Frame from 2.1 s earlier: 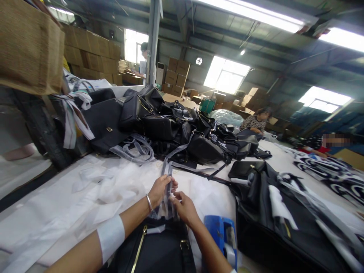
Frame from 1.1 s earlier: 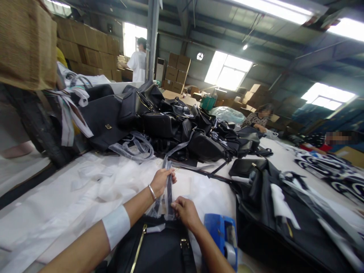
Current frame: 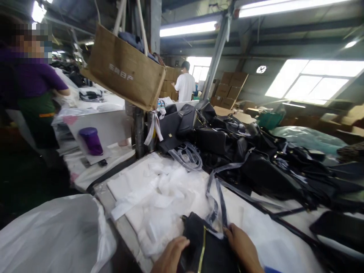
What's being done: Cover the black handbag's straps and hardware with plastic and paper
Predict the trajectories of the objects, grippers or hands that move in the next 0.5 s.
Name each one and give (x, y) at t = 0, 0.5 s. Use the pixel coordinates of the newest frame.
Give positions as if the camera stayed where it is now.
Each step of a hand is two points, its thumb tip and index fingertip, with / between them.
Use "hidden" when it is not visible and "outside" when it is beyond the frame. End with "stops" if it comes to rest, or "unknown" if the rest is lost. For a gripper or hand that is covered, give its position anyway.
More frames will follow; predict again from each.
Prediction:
black handbag with gold zipper: (209, 252) (210, 265)
right hand: (227, 227)/(228, 234) outside/(217, 251)

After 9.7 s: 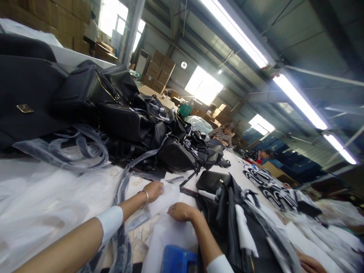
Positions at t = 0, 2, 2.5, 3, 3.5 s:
white wrapping paper sheet: (162, 200) (164, 214) (162, 210) (161, 214) (159, 196)
left hand: (165, 193)/(163, 192) (169, 207)/(167, 205) (165, 200)/(164, 200) unknown

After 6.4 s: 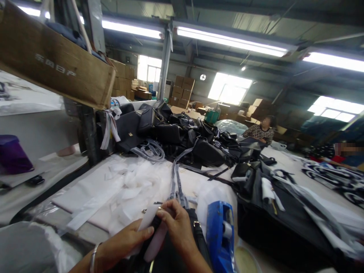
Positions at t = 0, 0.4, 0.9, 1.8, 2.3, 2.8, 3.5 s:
white wrapping paper sheet: (152, 230) (154, 227) (155, 225) (155, 224) (155, 228) (156, 225) (162, 214)
left hand: (155, 227)/(164, 225) (156, 226)/(164, 216) (159, 216)/(166, 211) (159, 213)/(167, 219) (162, 219)/(167, 226) (162, 224)/(165, 227) (165, 218)/(169, 213)
right hand: (161, 212)/(162, 212) (163, 211)/(164, 205) (165, 209)/(165, 207) (169, 217)/(165, 206) (163, 213)/(165, 217) (165, 211)/(169, 217) (165, 211)/(169, 218)

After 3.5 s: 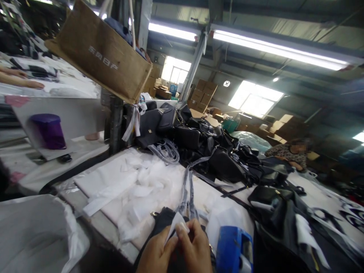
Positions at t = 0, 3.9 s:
white wrapping paper sheet: (176, 229) (181, 244)
left hand: (182, 236)/(184, 229) (194, 246)/(189, 245)
right hand: (179, 226)/(182, 235) (185, 242)/(185, 223)

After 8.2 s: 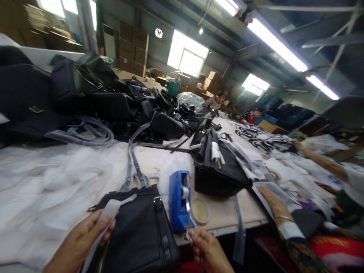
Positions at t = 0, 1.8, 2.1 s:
white wrapping paper sheet: (104, 224) (101, 237) (118, 229)
left hand: (117, 213)/(117, 221) (116, 221)/(119, 228) (122, 230)/(122, 237)

